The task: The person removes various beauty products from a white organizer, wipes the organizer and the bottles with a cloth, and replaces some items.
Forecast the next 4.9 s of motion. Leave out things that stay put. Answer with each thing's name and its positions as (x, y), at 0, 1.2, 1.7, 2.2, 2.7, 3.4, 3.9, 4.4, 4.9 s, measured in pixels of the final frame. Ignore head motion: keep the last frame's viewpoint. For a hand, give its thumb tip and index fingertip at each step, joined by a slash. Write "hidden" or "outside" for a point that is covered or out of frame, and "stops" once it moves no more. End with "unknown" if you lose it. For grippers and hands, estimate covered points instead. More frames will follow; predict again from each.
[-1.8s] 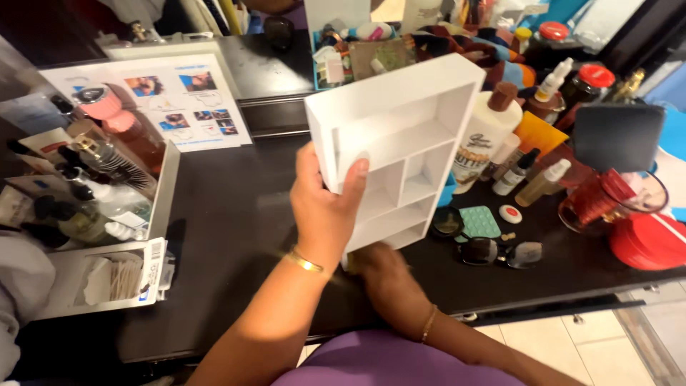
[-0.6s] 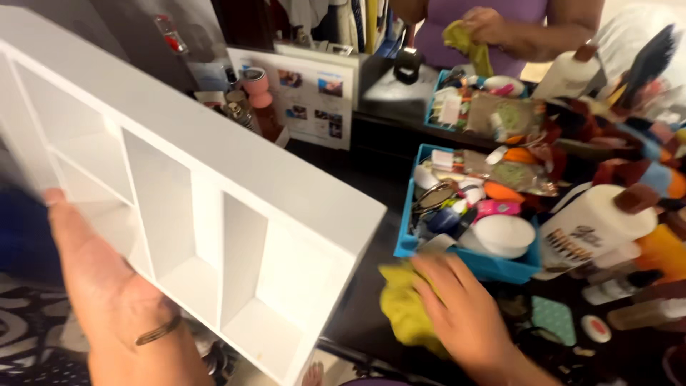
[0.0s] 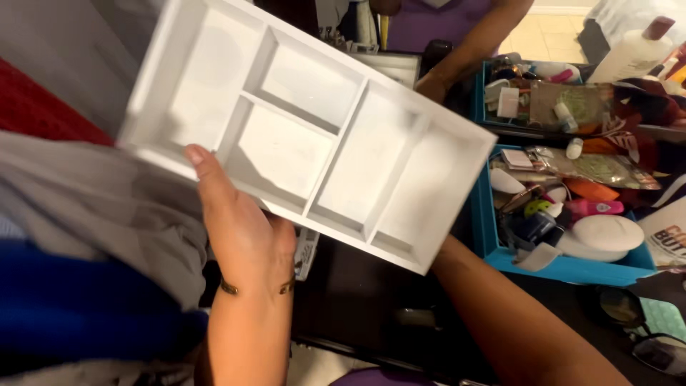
white divided organizer tray: (311, 139) (340, 102) (390, 176) (389, 201) (392, 187) (395, 165) (385, 171) (387, 171) (388, 164)
olive green cloth: hidden (452, 174) (508, 316) (525, 343) stops
left hand: (192, 149)/(234, 122) (331, 135)/(268, 124) (346, 177)/(337, 177) (329, 207)/(327, 210) (335, 186)/(358, 198) (364, 194)/(364, 211) (341, 190)/(342, 192) (341, 189)/(341, 192) (335, 183)/(337, 178)
right hand: (375, 194)/(375, 188) (419, 197)/(433, 179) (512, 310)/(508, 301) (444, 255)/(434, 245) (434, 227)/(426, 222) (429, 199)/(427, 200) (428, 192)/(426, 192) (430, 193)/(426, 191) (436, 193)/(432, 192)

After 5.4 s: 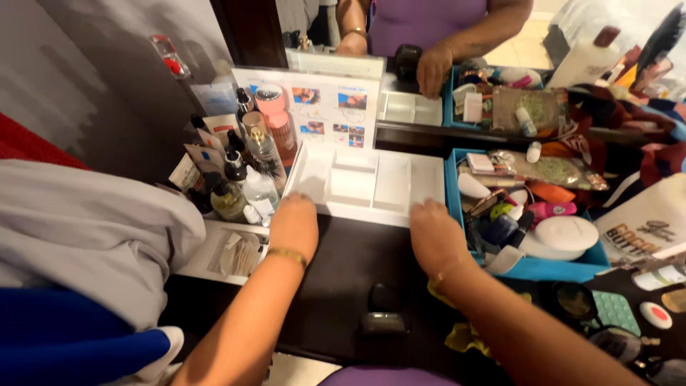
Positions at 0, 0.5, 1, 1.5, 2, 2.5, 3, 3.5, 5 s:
olive green cloth: (467, 324) (467, 324) (467, 324) (467, 324) (467, 324) (493, 302) (464, 328) (456, 250) (472, 332)
small blue bottle with white tip: (503, 227) (503, 227) (503, 227) (500, 230) (434, 270) (450, 313) (456, 292) (461, 270) (320, 148)
left hand: (303, 209)/(307, 205) (318, 230)/(312, 206) (346, 246)/(349, 201) (342, 250)/(348, 204) (460, 295)/(449, 274) (468, 344)/(462, 330) (446, 291)/(450, 285) (496, 285)/(484, 227) (316, 150)/(310, 148)
right hand: (421, 223)/(418, 220) (426, 258)/(430, 228) (411, 251)/(414, 213) (497, 211)/(515, 217) (499, 293)/(497, 281) (477, 333)/(476, 305) (476, 282)/(464, 289) (489, 272)/(457, 271) (570, 365)/(571, 349)

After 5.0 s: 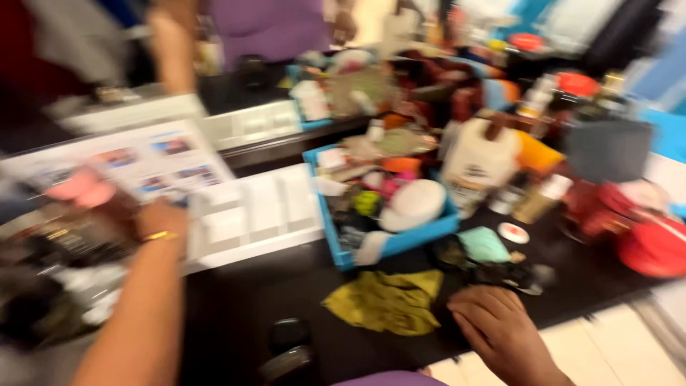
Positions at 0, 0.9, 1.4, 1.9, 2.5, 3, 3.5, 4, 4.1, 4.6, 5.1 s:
small blue bottle with white tip: (179, 200) (165, 237) stops
clear labeled bottle with black cap: (508, 195) (348, 271) (238, 323) (242, 317) (251, 318) (232, 332) (150, 234) (131, 237) (112, 247) (98, 253) (98, 253)
left hand: (175, 205)/(168, 204) (227, 309)/(228, 295) (217, 368)/(222, 318) outside/(208, 341) outside/(218, 338) (210, 379)/(215, 326) (230, 328)/(221, 314) (242, 335)/(235, 321) (242, 336)/(236, 321) (239, 337)/(234, 322) (114, 385)/(110, 376)

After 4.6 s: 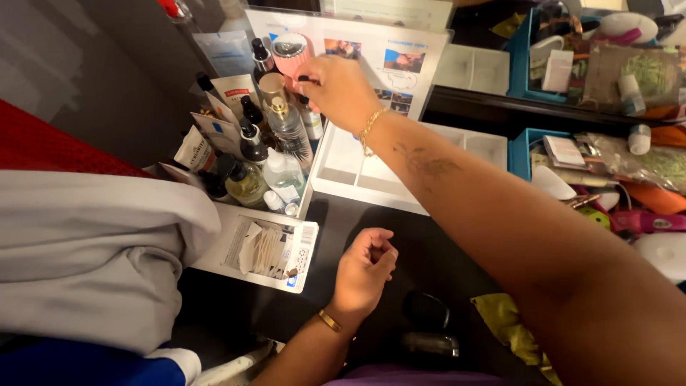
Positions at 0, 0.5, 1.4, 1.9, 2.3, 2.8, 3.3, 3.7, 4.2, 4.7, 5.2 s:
clear labeled bottle with black cap: (311, 116) (335, 117) (251, 174) (251, 197) (267, 193) (260, 183) (266, 180) (275, 192) (275, 182) (275, 171) (275, 171)
slim black cosmetic tube: hidden hidden hidden hidden hidden hidden hidden hidden hidden (631, 201) (614, 213)
left hand: (396, 254)/(392, 237) (314, 252)/(313, 242) (277, 201)/(271, 201) (247, 224)/(239, 216) (271, 196)/(260, 202) (288, 201)/(286, 199) (290, 199)/(283, 202) (266, 194)/(260, 193) (288, 196)/(280, 201) (423, 197)/(407, 201) (577, 220)/(588, 181)
right hand: (297, 87)/(297, 83) (329, 83)/(339, 75) (230, 150)/(240, 137) (243, 169)/(242, 169) (258, 179)/(248, 173) (252, 172)/(248, 157) (258, 174)/(251, 157) (267, 178)/(250, 164) (344, 254)/(325, 225) (601, 201)/(619, 187) (583, 216)/(596, 187)

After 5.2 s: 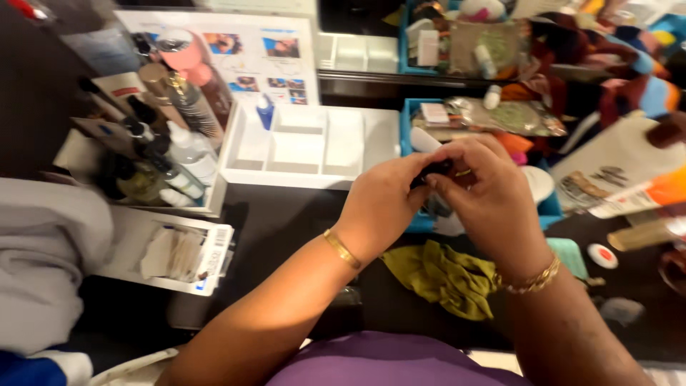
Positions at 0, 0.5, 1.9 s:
slim black cosmetic tube: (432, 172) (267, 103) (261, 132)
small white bottle with pale blue label: (492, 98) (492, 98) (250, 105)
left hand: (432, 186)/(433, 152) (271, 114)/(256, 99) (290, 207)/(266, 177)
right hand: (432, 182)/(436, 156) (456, 207)/(456, 181) (262, 101)/(258, 85)

